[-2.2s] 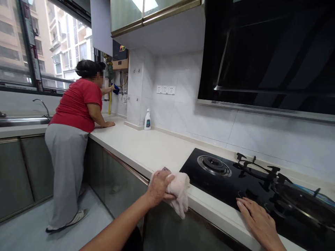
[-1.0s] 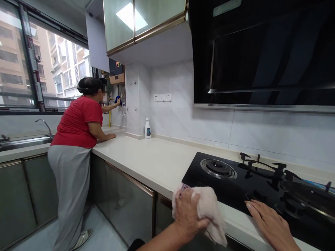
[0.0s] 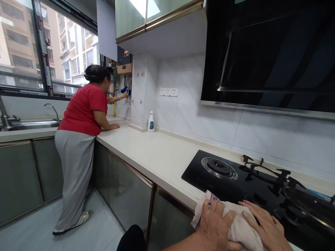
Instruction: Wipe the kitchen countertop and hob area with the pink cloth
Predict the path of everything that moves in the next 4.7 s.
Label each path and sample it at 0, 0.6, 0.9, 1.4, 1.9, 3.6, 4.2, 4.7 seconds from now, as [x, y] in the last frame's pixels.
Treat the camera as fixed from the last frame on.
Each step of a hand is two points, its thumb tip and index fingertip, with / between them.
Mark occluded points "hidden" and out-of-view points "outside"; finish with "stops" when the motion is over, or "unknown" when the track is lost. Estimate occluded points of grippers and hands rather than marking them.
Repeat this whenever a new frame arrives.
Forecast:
pink cloth with purple pattern: [233, 222] [233, 227] [230, 226] [229, 226] [216, 223] outside [222, 225] [222, 219]
left hand: outside/[234, 214] outside/[235, 214] [224, 208]/[221, 194] [214, 202]/[212, 186] [216, 214]/[213, 192] [214, 191]/[211, 187] [212, 190]/[210, 187] [214, 196]/[211, 188]
right hand: [245, 212]/[239, 206] [244, 214]/[244, 218] [244, 214]/[244, 218] [245, 216]/[245, 218] [226, 217]/[225, 208] [262, 248]/[260, 227] [224, 225]/[218, 206] unknown

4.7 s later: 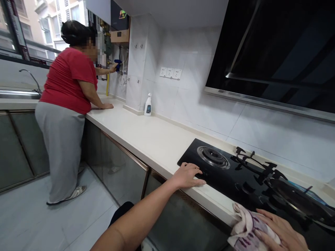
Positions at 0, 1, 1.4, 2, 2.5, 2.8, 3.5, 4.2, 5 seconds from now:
pink cloth with purple pattern: [211, 202] [212, 193] [198, 179] [191, 158] [188, 148] [180, 143] [167, 164] [176, 142] hidden
left hand: [207, 183]/[204, 175] [199, 173]/[201, 166] [179, 162]/[181, 157] [162, 154]/[163, 151] [163, 153]/[164, 148] [163, 153]/[163, 147] [160, 144]/[160, 143] [163, 147]/[162, 143] [158, 144]/[157, 139]

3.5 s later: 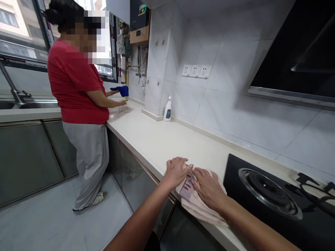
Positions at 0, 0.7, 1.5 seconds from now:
pink cloth with purple pattern: [202, 195] [205, 156] hidden
left hand: [191, 166]/[189, 162] [197, 172]/[192, 163] [187, 164]/[186, 157]
right hand: [194, 180]/[191, 172] [203, 149]/[206, 149] unknown

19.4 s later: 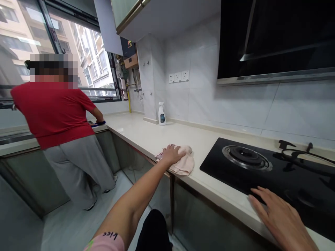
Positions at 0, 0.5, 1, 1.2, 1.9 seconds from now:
pink cloth with purple pattern: [180, 160] [195, 169] [199, 175] [200, 176] [225, 193]
left hand: [186, 153]/[180, 148] [206, 159]/[201, 154] [209, 166]/[204, 159] [208, 168]/[203, 161] [244, 190]/[234, 174]

